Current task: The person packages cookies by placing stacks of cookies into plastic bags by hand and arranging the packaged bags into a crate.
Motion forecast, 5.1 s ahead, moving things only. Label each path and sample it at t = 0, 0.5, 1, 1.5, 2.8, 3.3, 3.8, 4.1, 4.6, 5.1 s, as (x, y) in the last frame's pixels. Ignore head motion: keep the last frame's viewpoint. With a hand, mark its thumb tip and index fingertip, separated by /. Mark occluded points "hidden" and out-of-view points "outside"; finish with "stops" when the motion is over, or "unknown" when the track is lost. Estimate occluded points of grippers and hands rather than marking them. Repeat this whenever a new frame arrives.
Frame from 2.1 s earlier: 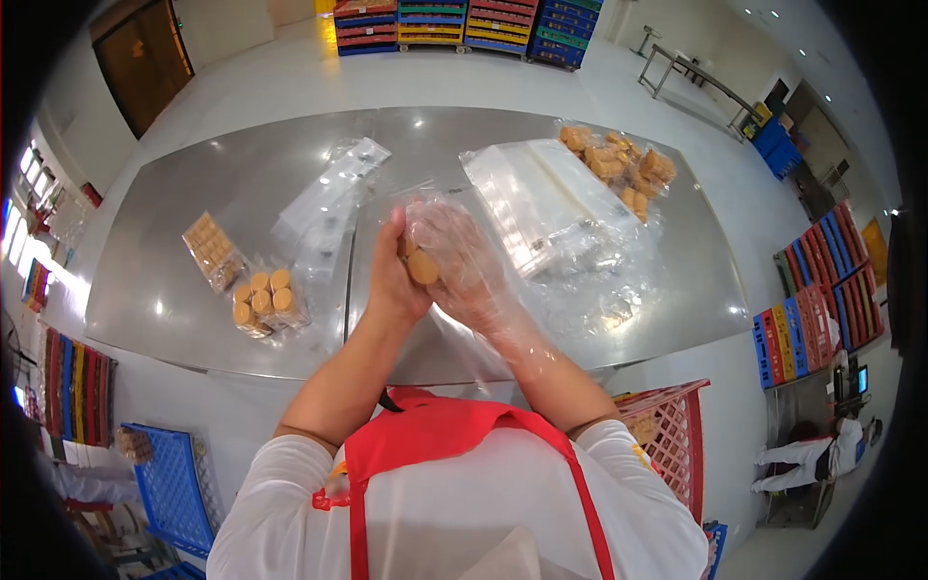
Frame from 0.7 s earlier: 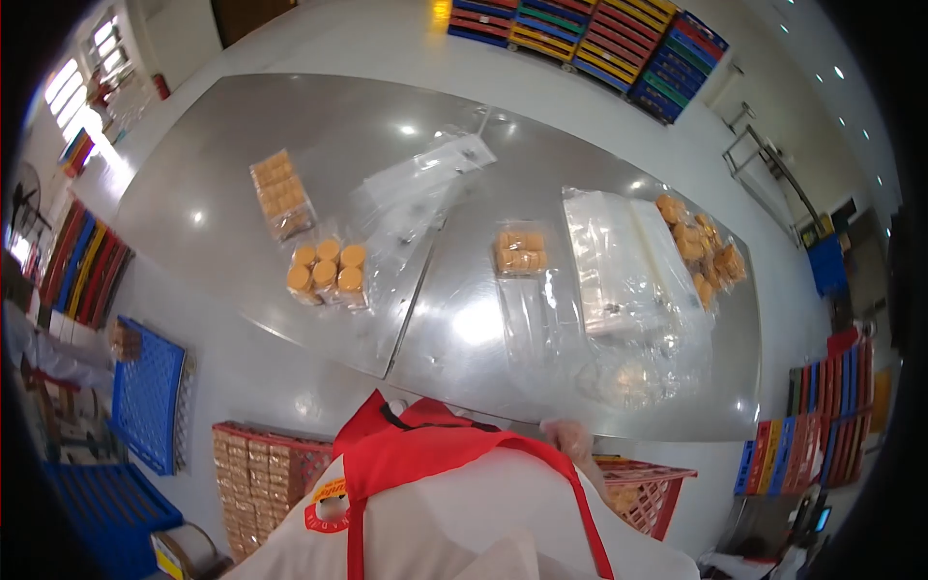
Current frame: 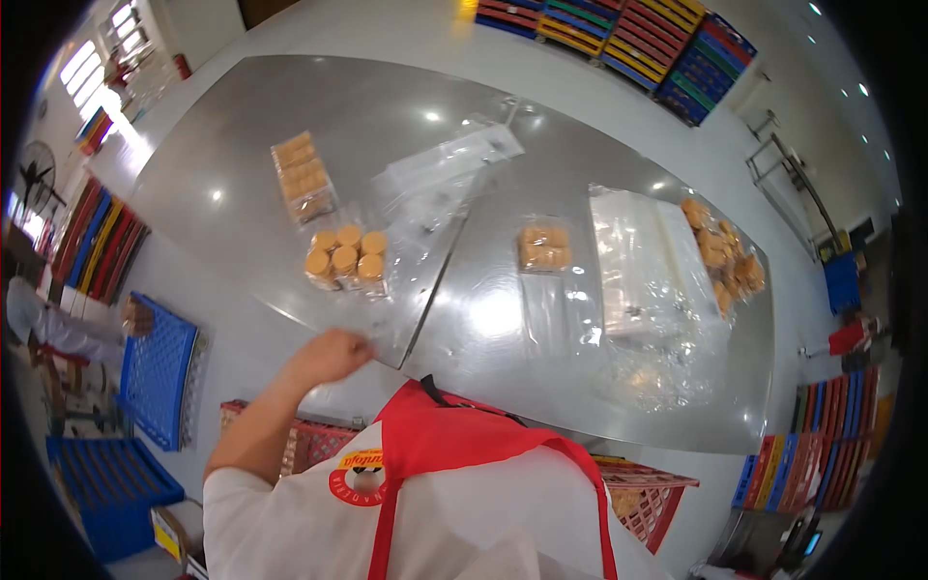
wrapped pack of cookies: (371, 261) (371, 256) (529, 287) (578, 348) (518, 402) (592, 412) (559, 363) (564, 384) (535, 406) (530, 402)
left hand: (373, 358)/(353, 358) (391, 283)/(389, 261) (502, 295)/(496, 241) (577, 379)/(578, 298) (524, 369)/(531, 370) (588, 374)/(603, 351) (564, 321)/(555, 320) (572, 339)/(568, 329) (539, 362)/(540, 361) (542, 357)/(540, 356)
right hand: (543, 446)/(543, 443) (571, 448)/(575, 447) (585, 346)/(565, 299) (635, 405)/(644, 333) (564, 387)/(564, 388) (629, 357)/(630, 356) (606, 366)/(608, 360) (620, 358)/(621, 360) (586, 370)/(583, 377) (590, 372)/(582, 375)

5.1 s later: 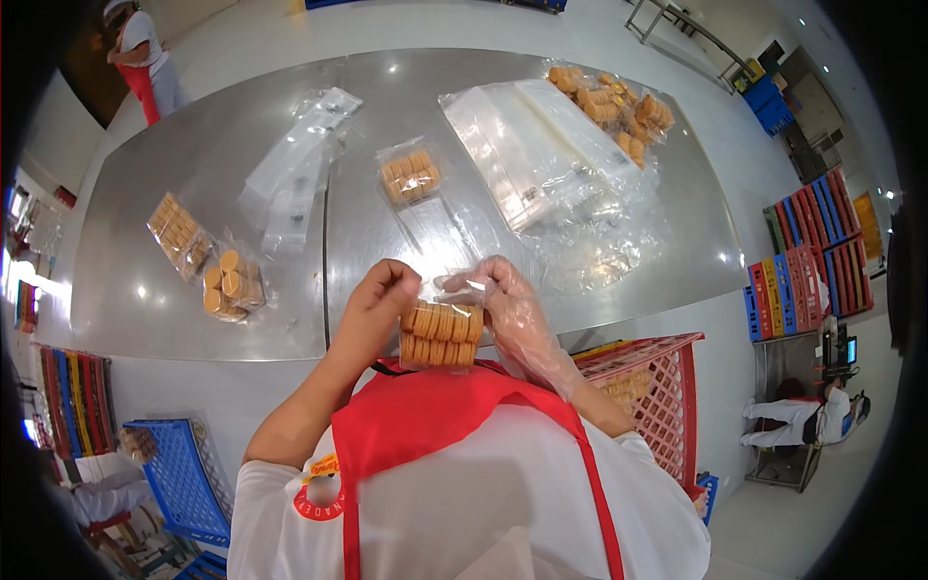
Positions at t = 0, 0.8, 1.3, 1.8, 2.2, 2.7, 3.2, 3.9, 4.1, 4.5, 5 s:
long clear plastic bag: (426, 216) (426, 216) (426, 216) (426, 216) (426, 216) (426, 216) (426, 216) (449, 254) (428, 210) (465, 250) (462, 260)
wrapped pack of cookies: (441, 333) (401, 354) (390, 359) (393, 361) (402, 359) (483, 273) (546, 338) (550, 256) (525, 270) (469, 237) (441, 233)
left hand: (415, 284)/(415, 284) (375, 317)/(366, 331) (348, 336)/(353, 335) (365, 348)/(367, 342) (402, 390)/(371, 356) (468, 271)/(465, 298) (465, 272)/(465, 259) (482, 239)/(519, 211) (498, 266)/(517, 229) (514, 315)/(539, 266) (520, 326)/(542, 273)
right hand: (477, 275)/(471, 283) (402, 305)/(403, 314) (381, 320)/(379, 321) (398, 330)/(390, 328) (408, 349)/(398, 337) (505, 266)/(490, 226) (565, 335)/(547, 310) (537, 285)/(569, 226) (501, 286)/(521, 235) (488, 245)/(466, 233) (473, 243)/(460, 238)

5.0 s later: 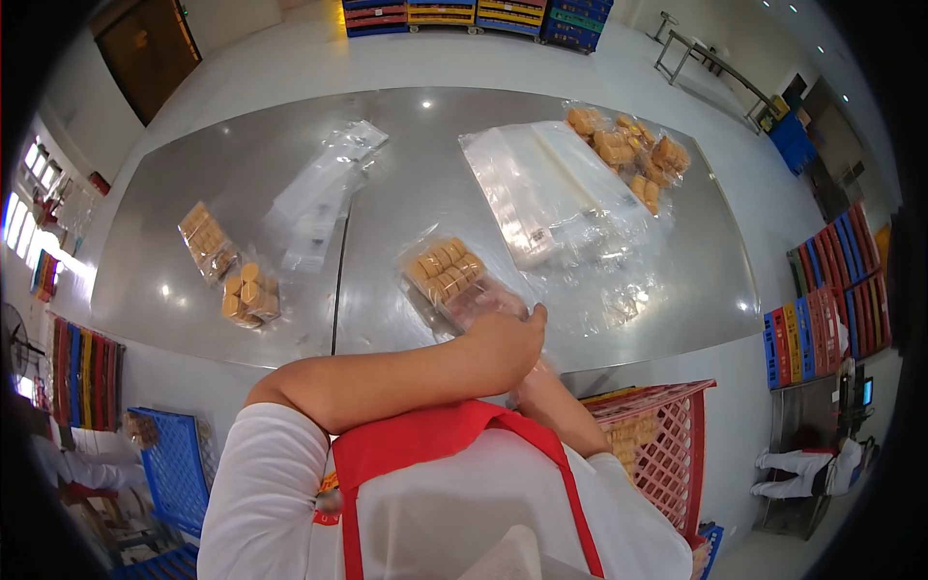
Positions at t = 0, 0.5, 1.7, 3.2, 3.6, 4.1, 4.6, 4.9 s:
long clear plastic bag: (463, 293) (460, 288) (433, 253) stops
wrapped pack of cookies: (445, 267) (438, 255) (429, 216) stops
wrapped pack of cookies: (257, 290) (257, 290) (273, 272) (417, 329) (417, 325) (425, 357) (417, 371) (414, 370)
left hand: (510, 360)/(536, 310) (515, 373)/(533, 329) (286, 285)/(264, 250) (378, 266)/(381, 276) (407, 291)/(408, 284) (380, 316)/(387, 310) (381, 335)/(383, 327) (382, 334)/(379, 334)
right hand: (474, 278)/(462, 273) (470, 257)/(469, 271) (566, 342)/(567, 335) (441, 279)/(438, 285) (437, 279)/(437, 287) (437, 299)/(434, 305) (431, 319)/(431, 326) (421, 321)/(423, 330)

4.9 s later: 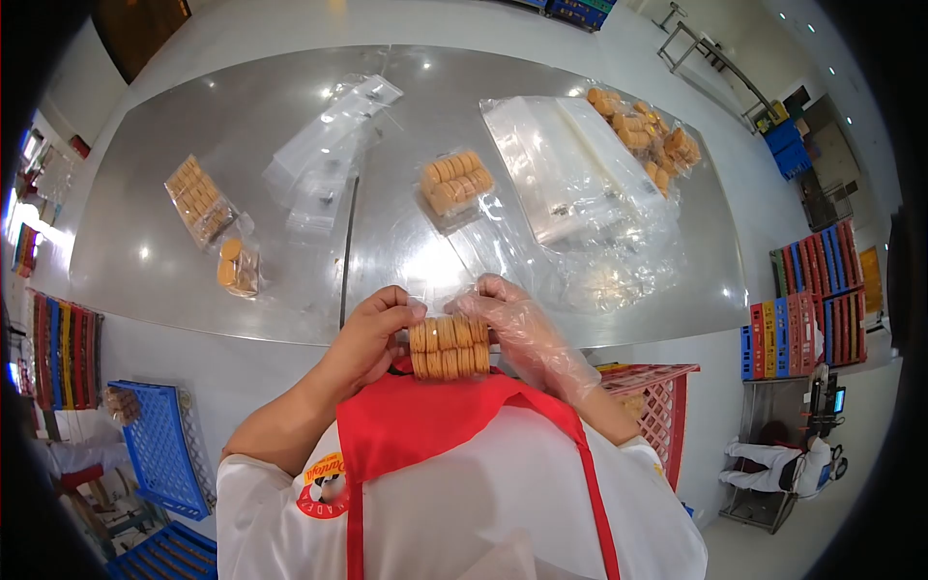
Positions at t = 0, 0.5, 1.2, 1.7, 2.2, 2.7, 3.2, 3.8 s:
long clear plastic bag: (476, 223) (476, 223) (476, 223) (502, 232) (496, 228) (498, 215) (499, 232) (492, 249)
wrapped pack of cookies: (450, 348) (448, 358) (455, 348) (567, 335) (629, 349) (571, 283) (539, 275) (510, 255)
left hand: (417, 309)/(413, 309) (416, 329)/(436, 321) (444, 328)/(456, 324) (552, 286)/(553, 277) (523, 283)/(528, 272) (521, 264)/(547, 239) (528, 293)/(549, 263) (539, 311)/(551, 272)
right hand: (467, 298)/(465, 306) (465, 324)/(446, 323) (466, 364)/(464, 313) (584, 337)/(579, 293) (655, 373)/(650, 314) (576, 299)/(597, 257) (524, 278)/(538, 249) (541, 258)/(521, 247)

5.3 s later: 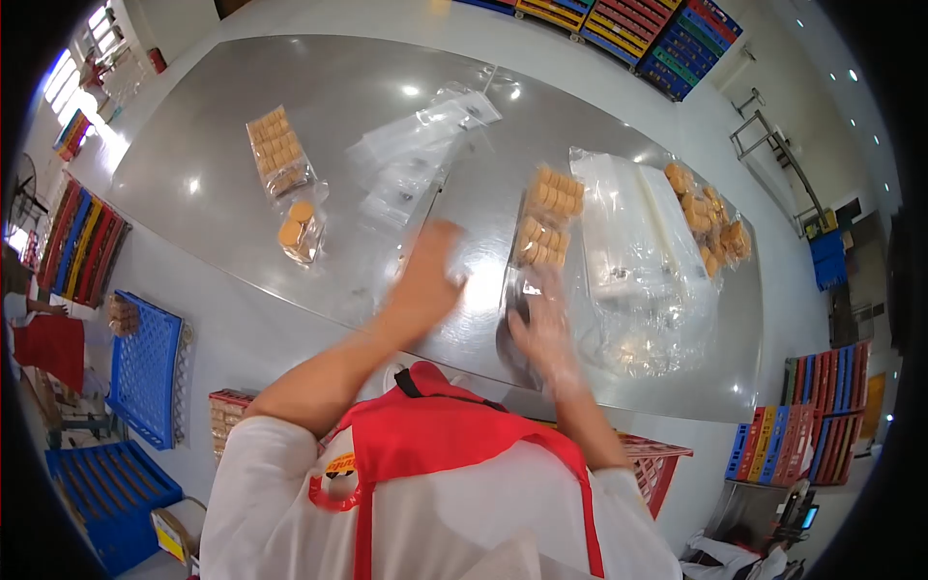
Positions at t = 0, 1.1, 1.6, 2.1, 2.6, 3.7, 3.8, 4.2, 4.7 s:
long clear plastic bag: (541, 249) (557, 245) (557, 245) (557, 245) (557, 245) (557, 245) (557, 245) (561, 249) (573, 267)
wrapped pack of cookies: (300, 232) (542, 335) (544, 325) (530, 325) (499, 377) (552, 340) (576, 336) (563, 374) (565, 344)
left hand: (458, 277)/(454, 235) (545, 276)/(544, 286) (548, 274)/(547, 281) (535, 294)/(537, 298) (489, 336)/(488, 333) (550, 344)/(534, 336) (574, 327)/(558, 336) (536, 319)/(542, 309) (553, 322)/(578, 311)
right hand: (521, 308)/(529, 275) (591, 298)/(582, 302) (582, 300)/(585, 307) (563, 310)/(559, 312) (533, 334)/(532, 341) (608, 343)/(582, 311) (619, 337)/(601, 306) (588, 372)/(568, 350) (586, 338)/(576, 312)

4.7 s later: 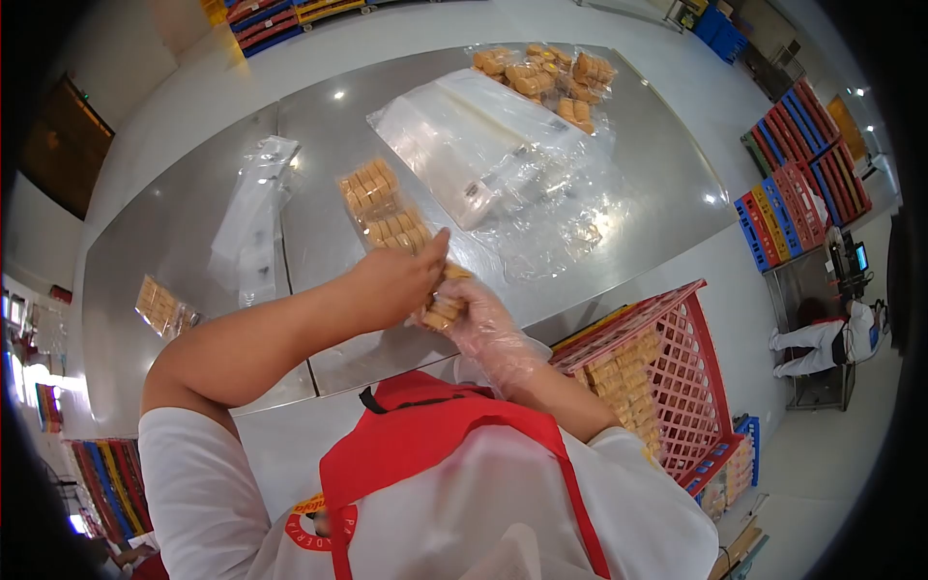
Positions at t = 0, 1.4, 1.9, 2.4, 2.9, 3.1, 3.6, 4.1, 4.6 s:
long clear plastic bag: (396, 229) (413, 264) (405, 270) (348, 265) (336, 259) (340, 248) (286, 329) (301, 534) (354, 533)
wrapped pack of cookies: (368, 188) (368, 188) (371, 238) (368, 294) (367, 286) (365, 290) (353, 344) hidden hidden
wrapped pack of cookies: (447, 297) (434, 260) (401, 267) (341, 274) (328, 271) (330, 257) (269, 343) (299, 542) (357, 531)
left hand: (410, 291)/(429, 263) (462, 318)/(481, 277) (465, 330)/(482, 286) (311, 210)/(345, 160) (278, 191)/(286, 163) (267, 198)/(282, 169) (302, 358)/(227, 296) (308, 536)/(301, 521) (373, 534)/(353, 538)
right hand: (446, 285)/(429, 265) (467, 283)/(448, 265) (450, 279)/(428, 269) (330, 268)/(348, 246) (314, 281)/(327, 268) (280, 228)/(292, 212) (210, 346)/(211, 326) (298, 544)/(296, 547) (343, 542)/(335, 541)

